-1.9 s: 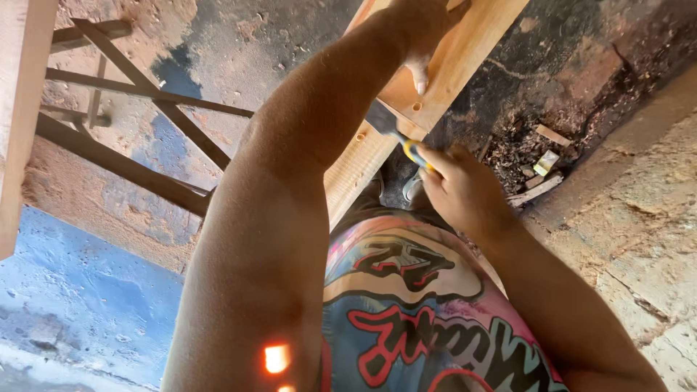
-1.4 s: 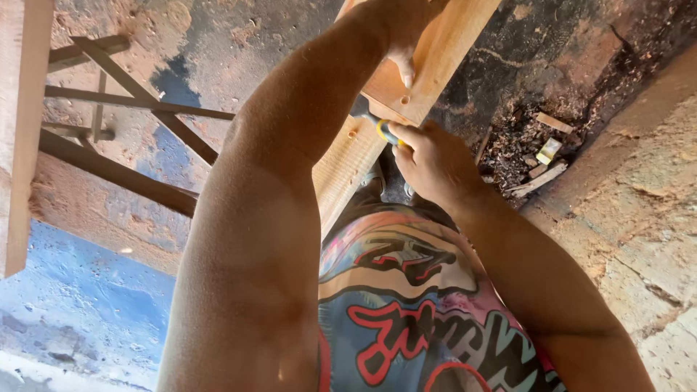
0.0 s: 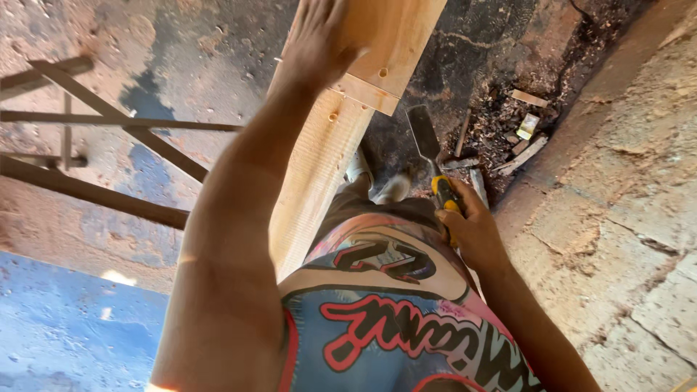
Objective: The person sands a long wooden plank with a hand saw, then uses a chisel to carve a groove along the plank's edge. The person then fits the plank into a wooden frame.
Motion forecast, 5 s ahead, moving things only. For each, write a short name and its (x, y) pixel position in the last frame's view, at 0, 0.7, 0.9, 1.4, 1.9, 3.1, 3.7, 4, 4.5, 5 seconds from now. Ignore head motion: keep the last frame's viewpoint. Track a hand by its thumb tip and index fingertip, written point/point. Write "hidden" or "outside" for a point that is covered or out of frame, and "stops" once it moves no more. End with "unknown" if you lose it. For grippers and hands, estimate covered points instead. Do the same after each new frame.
chisel with yellow and black handle: (436, 169) (390, 174) (367, 174) (346, 162) (313, 105) (231, 304) (206, 309) hidden hidden hidden
right hand: (442, 210)/(447, 181) (388, 203)/(403, 168) (365, 195)/(380, 168) (379, 188)/(376, 156) (363, 115)/(360, 103) (430, 117)/(429, 120) (491, 90)/(491, 86) (601, 25)/(588, 26) outside outside

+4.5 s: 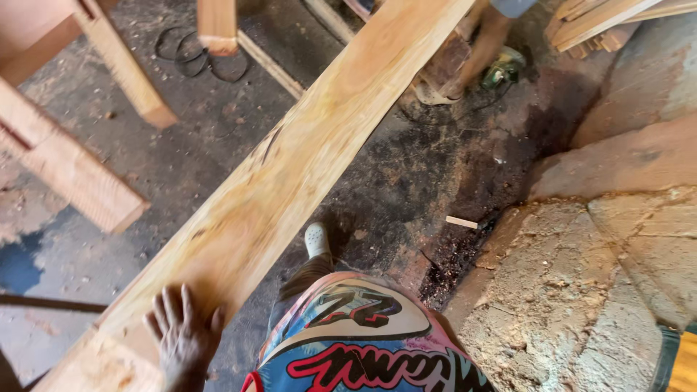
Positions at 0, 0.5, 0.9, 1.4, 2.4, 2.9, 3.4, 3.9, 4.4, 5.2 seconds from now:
long wide wooden plank with tenon ends: (305, 147) (305, 147) (305, 147) (305, 147) (355, 101) (323, 129) (304, 161) stops
narrow wooden rail with tenon: (217, 22) (217, 22) (217, 22) (217, 22) (217, 22) (217, 22) outside outside outside outside
wooden post with mortise slots: (118, 57) (118, 57) (118, 57) (118, 57) (118, 57) (118, 57) (118, 57) (118, 57) (118, 57) outside
left hand: (221, 309)/(183, 286) (224, 283)/(183, 271) (283, 209)/(246, 222) (396, 93)/(369, 69) (358, 30)/(338, 24) (329, 40)/(305, 32) (196, 47)/(188, 60) (270, 35)/(259, 53) (158, 106)/(102, 113) outside
right hand: (419, 308)/(418, 309) (440, 202)/(439, 207) (475, 143)/(473, 146) (511, 120)/(509, 128) outside outside outside (446, 5)/outside (448, 6)/outside outside

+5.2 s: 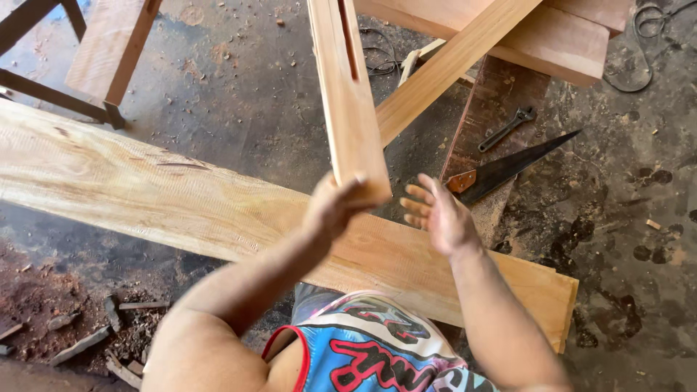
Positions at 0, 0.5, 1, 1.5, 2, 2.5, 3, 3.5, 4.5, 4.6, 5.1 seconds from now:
wooden post with mortise slots: (343, 76) (400, 147) (451, 214) (562, 358) (604, 369) (613, 346) (598, 315) (594, 301) (582, 315) (585, 312) (591, 317)
left hand: (358, 175)/(359, 169) (365, 158)/(375, 168) (431, 194)/(432, 176) outside/(540, 346) (510, 389)/(510, 355) (490, 296)/(498, 274) (503, 278)/(493, 240) (500, 277)/(492, 243) (498, 276)/(490, 246) (501, 277)/(494, 243) (502, 276)/(496, 240)
right hand: (436, 184)/(420, 179) (446, 230)/(433, 228) (479, 355)/(489, 324) outside outside outside/(578, 380) (603, 327)/(583, 322) (603, 303)/(580, 304) (594, 305)/(578, 302) (594, 305)/(580, 302) (580, 305)/(575, 300)

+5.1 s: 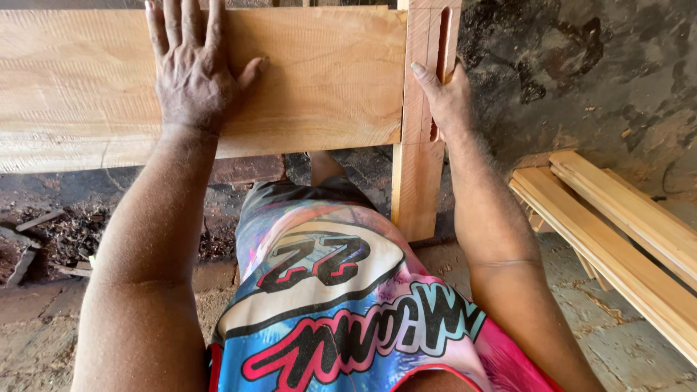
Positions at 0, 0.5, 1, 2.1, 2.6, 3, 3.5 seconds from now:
long wide wooden plank with tenon ends: (103, 89) (103, 89) (188, 90) (216, 103) (279, 113) (232, 131) (185, 122)
wooden post with mortise slots: (425, 82) (425, 113) (427, 91) (430, 88) (425, 97) (426, 113) (425, 116)
left hand: (263, 60)/outside (274, 134)/(276, 115) (350, 125)/(375, 118) (367, 99)/(383, 91) (378, 147)/(393, 136) (380, 160)/(391, 157) (386, 174)/(396, 156)
right hand: (419, 67)/(436, 58) (417, 74)/(442, 65) (419, 69)/(439, 62) (422, 66)/(445, 57) (415, 71)/(430, 56) (418, 96)/(446, 85) (415, 109)/(434, 104)

